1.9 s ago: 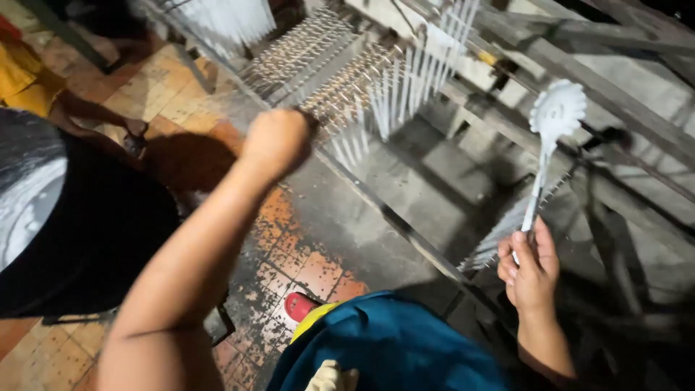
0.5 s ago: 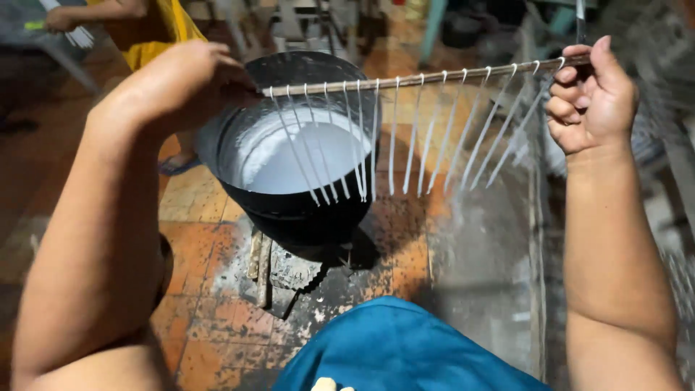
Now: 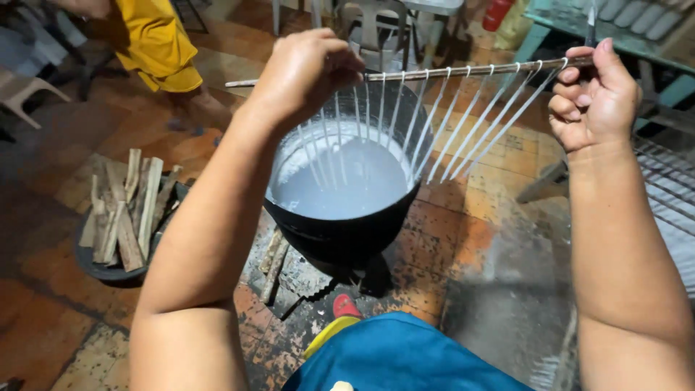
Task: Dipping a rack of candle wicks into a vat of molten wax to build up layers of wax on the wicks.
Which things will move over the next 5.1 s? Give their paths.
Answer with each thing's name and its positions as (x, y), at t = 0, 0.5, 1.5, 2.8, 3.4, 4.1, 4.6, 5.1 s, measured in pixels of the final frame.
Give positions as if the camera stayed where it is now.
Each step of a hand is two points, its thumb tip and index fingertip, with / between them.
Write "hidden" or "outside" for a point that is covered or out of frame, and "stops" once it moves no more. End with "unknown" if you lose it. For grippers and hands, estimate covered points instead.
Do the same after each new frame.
wooden rod with hanging candle wicks: (410, 75) (355, 37) (335, 9) (325, 65) (305, 32) (337, 38) (348, 43) (347, 58)
wax-coated metal pasta ladle: (592, 24) outside outside (449, 34) outside outside outside outside
left hand: (361, 78)/(361, 68) (315, 45)/(311, 24) (320, 148)/(318, 154) (346, 75)/(346, 84) (299, 55)/(285, 57) (296, 22)/(293, 16) (351, 42)/(348, 38) (311, 83)/(308, 75)
right hand: (606, 41)/(575, 54) (501, 2)/(483, 16) outside (440, 51)/(424, 56) outside outside outside outside/(408, 13)

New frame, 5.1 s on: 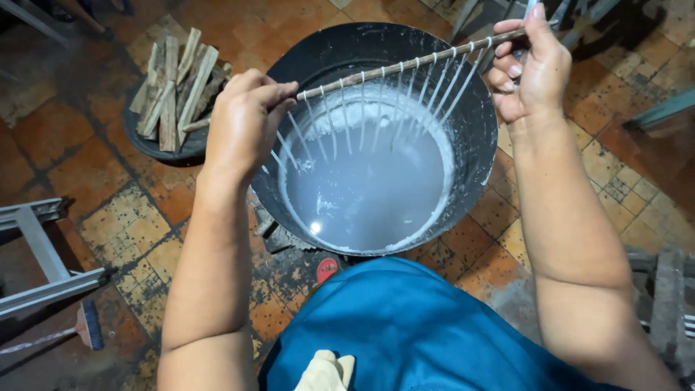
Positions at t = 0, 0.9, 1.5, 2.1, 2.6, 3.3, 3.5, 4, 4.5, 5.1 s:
wooden rod with hanging candle wicks: (364, 77) (320, 37) (353, 69) (342, 62) (344, 74) (333, 74) (329, 76) (318, 73) (348, 79) (344, 77)
wax-coated metal pasta ladle: (532, 7) (463, 123) (432, 175) (438, 139) (397, 163) (417, 200) (382, 187) (396, 167) (356, 203) (391, 184)
left hand: (295, 100)/(296, 87) (275, 50)/(268, 42) (293, 95)/(293, 91) (286, 87)/(287, 83) (293, 97)/(292, 94) (288, 95)/(288, 92) (284, 96)/(285, 91) (281, 90)/(278, 82) (299, 98)/(294, 92) (320, 84)/(313, 81)
right hand: (536, 5)/(501, 29) (494, 140)/(482, 133) (444, 173)/(448, 176) (452, 144)/(457, 148) (417, 169)/(421, 174) (436, 190)/(441, 191) (411, 185)/(397, 188) (421, 165)/(411, 169) (376, 205)/(369, 209) (421, 208)/(419, 200)

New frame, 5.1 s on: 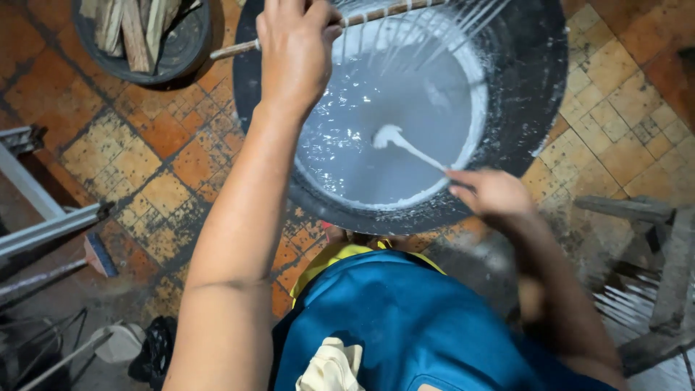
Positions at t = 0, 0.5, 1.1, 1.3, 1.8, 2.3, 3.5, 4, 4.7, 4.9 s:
wooden rod with hanging candle wicks: (375, 15) (416, 106) (380, 91) (376, 87) (376, 89) (375, 92) outside outside (386, 107) (378, 98)
wax-coated metal pasta ladle: (418, 153) (467, 186) (470, 116) (520, 86) (547, 95) (549, 87) (607, 76) (619, 77) (607, 90) (618, 93)
left hand: (339, 24)/(330, 20) (366, 121)/(365, 117) (354, 100)/(355, 104) (349, 98)/(354, 100) (351, 98)/(353, 101) (353, 100)/(354, 102) outside outside (357, 120)/(355, 121) (353, 112)/(352, 113)
right hand: (453, 187)/(449, 172) (514, 233)/(505, 216) (497, 169)/(503, 144) (506, 152)/(521, 134) (511, 157)/(534, 141) (516, 152)/(532, 133) (537, 150)/(546, 128) (541, 152)/(550, 130) (536, 154)/(544, 130) (533, 156)/(539, 142)

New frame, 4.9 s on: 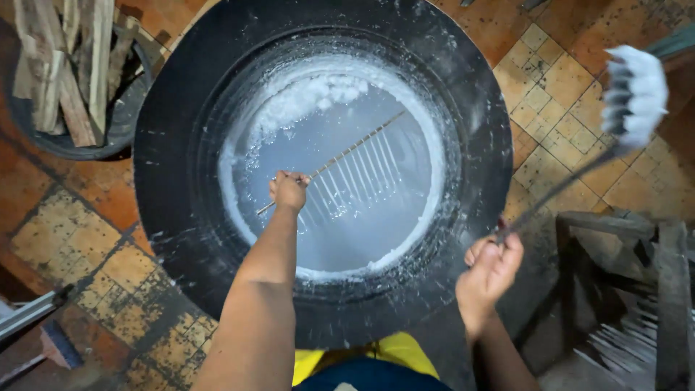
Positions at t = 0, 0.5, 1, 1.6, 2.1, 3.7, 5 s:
wooden rod with hanging candle wicks: (332, 162) (328, 158) (328, 132) outside (146, 133) hidden (197, 258)
wax-coated metal pasta ladle: (576, 176) (580, 179) (573, 162) outside outside hidden (426, 196)
left hand: (307, 180)/(307, 180) (301, 176)/(307, 178) (286, 163)/(284, 162) outside outside unknown
right hand: (495, 246)/(499, 227) (494, 244)/(503, 220) (500, 238)/(526, 209) outside/(590, 11) outside unknown

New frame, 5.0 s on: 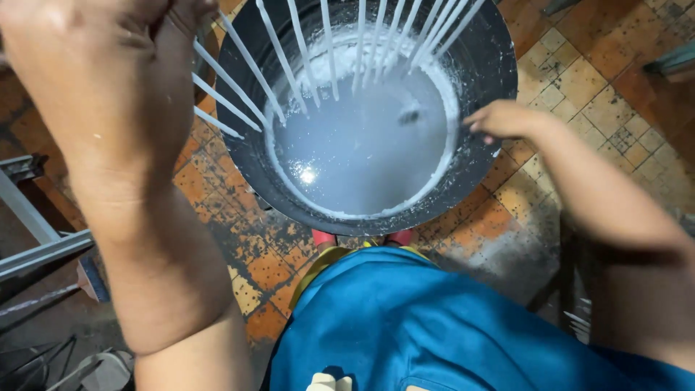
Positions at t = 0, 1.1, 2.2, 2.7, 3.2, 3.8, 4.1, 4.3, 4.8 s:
wooden rod with hanging candle wicks: (315, 16) (291, 15) (304, 47) (328, 45) (375, 134) (363, 121) (361, 118) (361, 116) (369, 99)
wax-coated metal pasta ladle: (440, 119) (421, 170) (335, 177) (380, 182) (434, 198) (425, 182) (420, 178) (419, 176) (436, 186)
left hand: outside/(170, 38) (240, 43)/(233, 29) (259, 73)/(255, 60) (288, 70)/(284, 54) (328, 150)/(328, 150) (333, 136)/(333, 138) (332, 134)/(333, 136) (333, 133)/(333, 137) (330, 118)/(328, 121)
right hand: (474, 128)/(461, 125) (436, 165)/(433, 169) (361, 181)/(348, 178) (412, 199)/(401, 192) (475, 236)/(462, 225) (461, 225)/(451, 205) (456, 219)/(448, 202) (457, 221)/(449, 204) (476, 240)/(466, 216)

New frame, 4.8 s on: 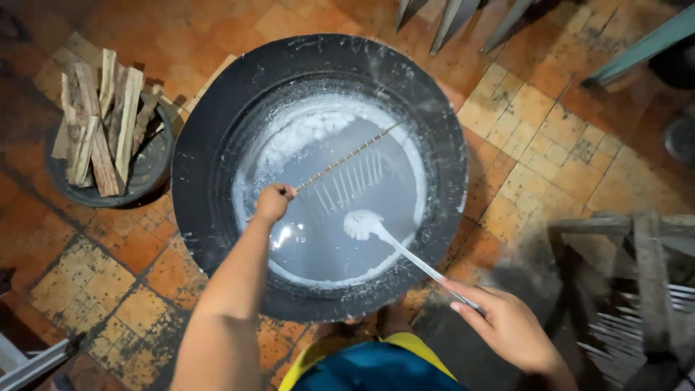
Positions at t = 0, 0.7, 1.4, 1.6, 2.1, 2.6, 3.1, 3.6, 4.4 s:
wooden rod with hanging candle wicks: (331, 167) (247, 2) (242, 86) (247, 125) (274, 126) (285, 141) (335, 189) (331, 181) (319, 166)
wax-coated metal pasta ladle: (407, 254) (477, 179) outside outside (493, 12) (478, 67) (563, 129) (498, 160) (498, 151)
left hand: (296, 193)/(295, 196) (174, 47)/(172, 41) (118, 127)/(117, 122) (129, 166)/(128, 160) (248, 130)/(248, 131) (234, 177)/(226, 154) (296, 214)/(286, 210) (313, 193)/(309, 192) (296, 183)/(293, 182)
right hand: (459, 307)/(443, 281) (472, 260)/(461, 235) (569, 1)/(482, 7) (544, 28)/(493, 41) (518, 54)/(477, 69) (498, 72)/(463, 84) (545, 164)/(555, 136) (451, 221)/(472, 200) (453, 215)/(469, 193)

